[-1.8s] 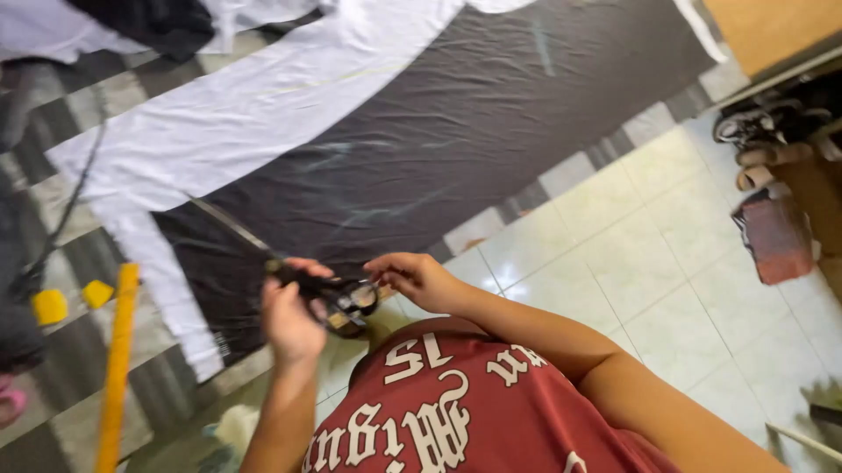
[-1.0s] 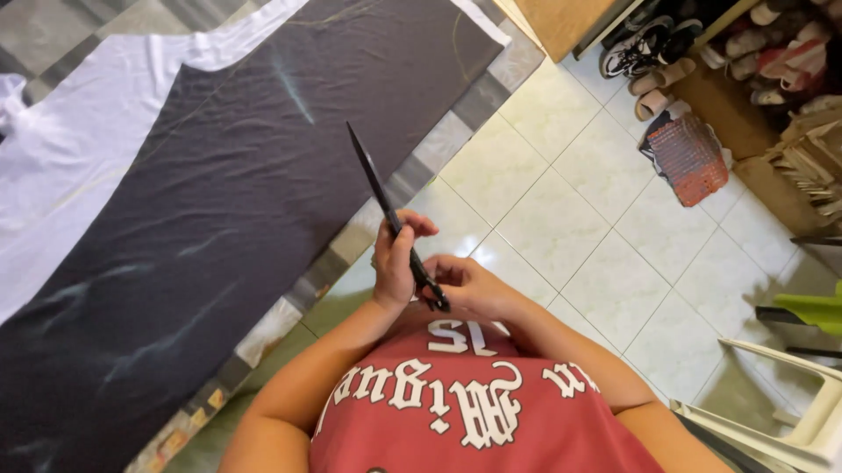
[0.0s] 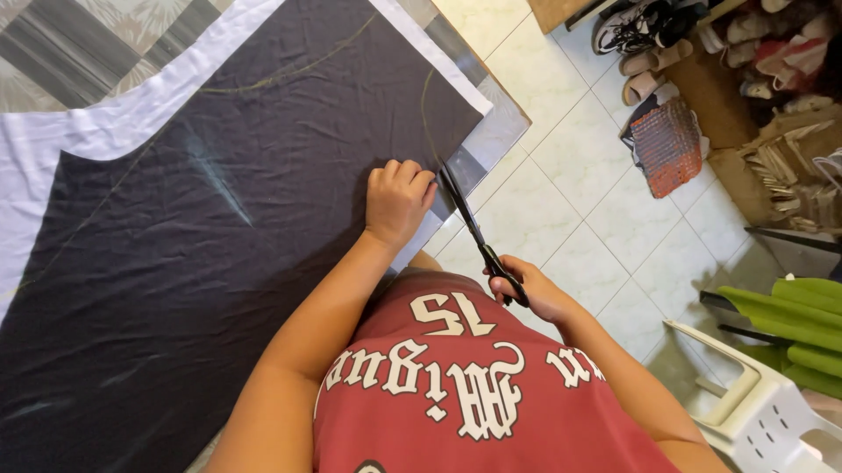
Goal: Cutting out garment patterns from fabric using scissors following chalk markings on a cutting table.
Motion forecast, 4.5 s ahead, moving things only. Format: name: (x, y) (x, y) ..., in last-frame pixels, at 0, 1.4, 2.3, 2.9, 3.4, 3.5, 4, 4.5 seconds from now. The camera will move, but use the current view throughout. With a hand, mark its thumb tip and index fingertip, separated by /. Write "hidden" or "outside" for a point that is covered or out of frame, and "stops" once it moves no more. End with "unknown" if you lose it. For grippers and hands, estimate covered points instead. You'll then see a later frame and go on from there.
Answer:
black tailor's scissors: (484, 247) (464, 226) (447, 199) (441, 206) (430, 180) (427, 179) stops
left hand: (430, 186)/(428, 181) (428, 178)/(428, 181) (429, 175)/(426, 178) (253, 155)/(228, 126) (162, 191)/(97, 168) stops
right hand: (488, 281)/(488, 279) (465, 257)/(472, 264) (450, 225)/(449, 236) (435, 230)/(439, 244) (427, 207)/(430, 223) (422, 204)/(429, 220) (420, 201)/(433, 218) (417, 195)/(420, 217)

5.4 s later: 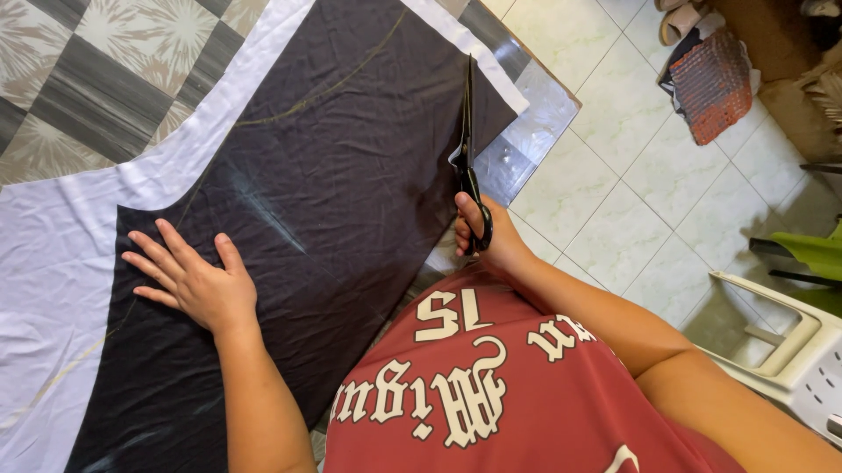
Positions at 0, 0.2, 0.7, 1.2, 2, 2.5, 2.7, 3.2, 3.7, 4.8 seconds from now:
black tailor's scissors: (468, 173) (466, 175) (464, 155) (466, 127) (470, 112) (463, 114) (462, 116) (460, 110) (456, 113) (519, 122)
small black and white fabric scrap: hidden hidden hidden (491, 93) (496, 82) (489, 88) (489, 85) (486, 81) (487, 81) outside
left hand: (219, 235)/(157, 223) (219, 235)/(157, 223) (219, 236)/(158, 223) (540, 125)/(540, 131) (532, 87)/(540, 92) (528, 100)/(536, 103) (533, 101)/(540, 104) (531, 102)/(537, 101) (533, 102)/(538, 103) outside
right hand: (458, 193)/(468, 215) (453, 195)/(465, 214) (452, 174)/(451, 195) (476, 178)/(463, 196) (465, 184)/(469, 177) (561, 239)/(551, 230) (568, 279)/(557, 268) (568, 296)/(557, 289) (560, 282)/(551, 281) (515, 149)/(516, 169)

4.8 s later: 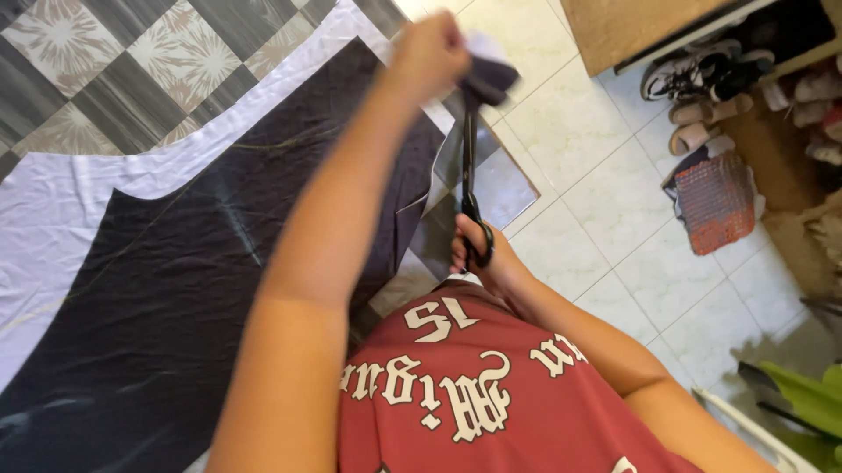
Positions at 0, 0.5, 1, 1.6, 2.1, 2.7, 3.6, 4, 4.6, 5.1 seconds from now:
black tailor's scissors: (468, 194) (508, 219) (502, 200) (496, 180) (490, 179) (490, 183) (471, 159) (473, 157) (462, 145) (457, 139)
left hand: (451, 53)/(454, 52) (369, 143)/(365, 128) (435, 209)/(429, 183) (439, 148)/(434, 142) (440, 143)/(439, 143) stops
right hand: (460, 217)/(461, 234) (513, 248)/(519, 254) (508, 224)/(516, 231) (507, 206)/(515, 211) (499, 203)/(506, 209) (497, 205)/(510, 218) (480, 179)/(490, 199) (483, 179)/(499, 195) (475, 167)/(486, 187) (465, 160)/(482, 179)

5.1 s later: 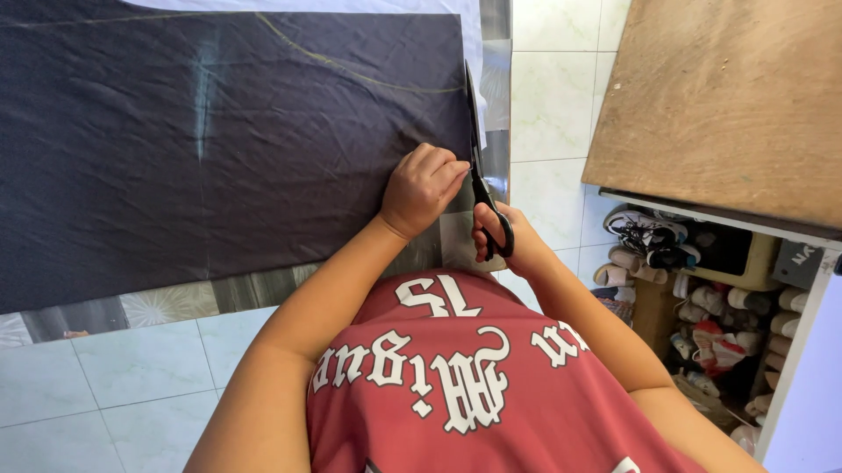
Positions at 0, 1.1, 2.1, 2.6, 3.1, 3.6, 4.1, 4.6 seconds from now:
black tailor's scissors: (479, 177) (477, 155) (475, 126) (531, 111) (621, 74) (583, 142) (570, 103) (554, 78)
left hand: (463, 168)/(463, 168) (462, 166)/(464, 166) (462, 165)/(463, 164) (463, 170)/(460, 169) (483, 174)/(478, 164) (471, 151)/(468, 152) (477, 156)/(463, 156) (476, 102)/(471, 102)
right hand: (475, 201)/(474, 227) (472, 180)/(477, 205) (478, 150)/(478, 180) (520, 136)/(535, 158) (618, 127)/(638, 122) (624, 168)/(610, 165) (629, 113)/(611, 116) (606, 83)/(591, 87)

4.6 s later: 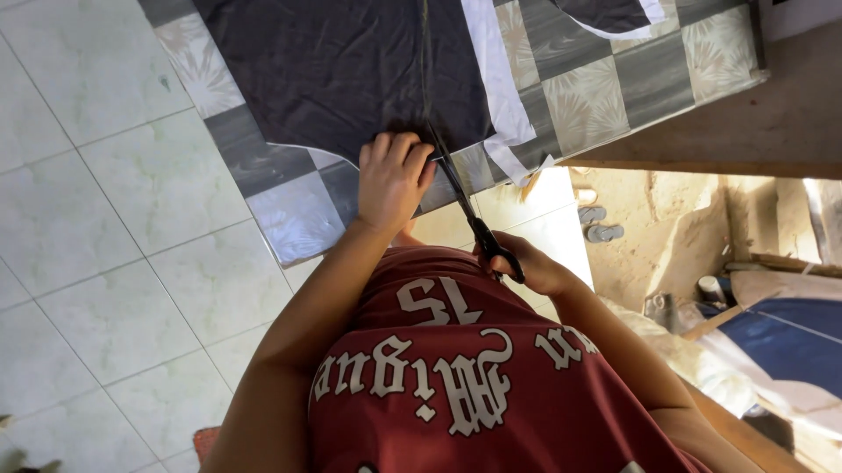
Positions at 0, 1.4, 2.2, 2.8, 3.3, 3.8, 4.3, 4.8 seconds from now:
black tailor's scissors: (474, 221) (467, 212) (445, 194) (435, 183) (439, 186) (431, 175) (426, 164) (427, 165)
left hand: (432, 159)/(430, 151) (431, 153)/(433, 155) (418, 154)/(422, 159) (416, 149)/(419, 155) (416, 146)/(419, 153) (299, 94)/(304, 72) (257, 114)/(238, 64) (395, 163)/(394, 134)
right hand: (484, 259)/(478, 263) (466, 244)/(471, 257) (441, 225)/(445, 246) (433, 214)/(433, 233) (430, 219)/(436, 241) (418, 204)/(423, 231) (416, 189)/(422, 219) (418, 187)/(422, 217)

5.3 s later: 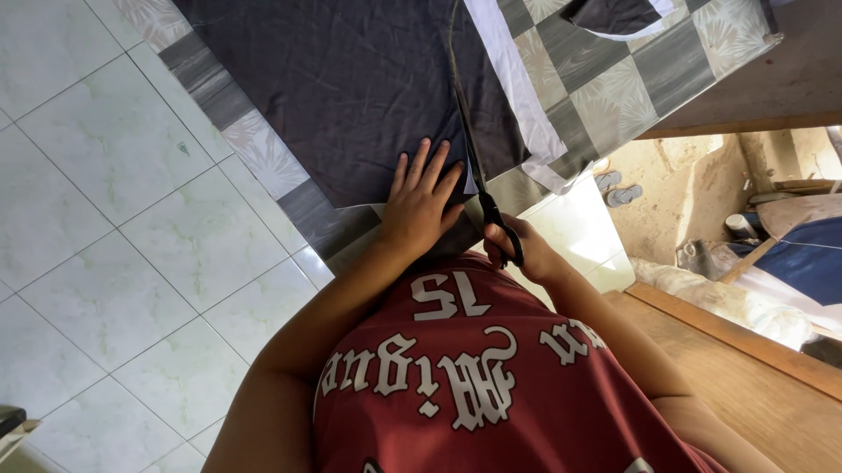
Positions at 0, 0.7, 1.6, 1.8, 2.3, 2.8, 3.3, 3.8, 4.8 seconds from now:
black tailor's scissors: (483, 193) (480, 197) (468, 175) (468, 175) (465, 158) (467, 149) (465, 138) (464, 125) (449, 100)
left hand: (461, 203)/(462, 163) (459, 203)/(460, 165) (462, 205)/(457, 173) (461, 204)/(456, 176) (459, 208)/(454, 180) (458, 204)/(455, 179) (458, 204)/(458, 176) (360, 163)/(344, 123) (330, 174)/(301, 126)
right hand: (483, 223)/(488, 244) (475, 228)/(480, 245) (460, 205)/(466, 235) (458, 204)/(464, 232) (455, 183)/(464, 215) (459, 171)/(464, 204) (455, 161)/(463, 198) (452, 143)/(457, 179) (441, 109)/(436, 146)

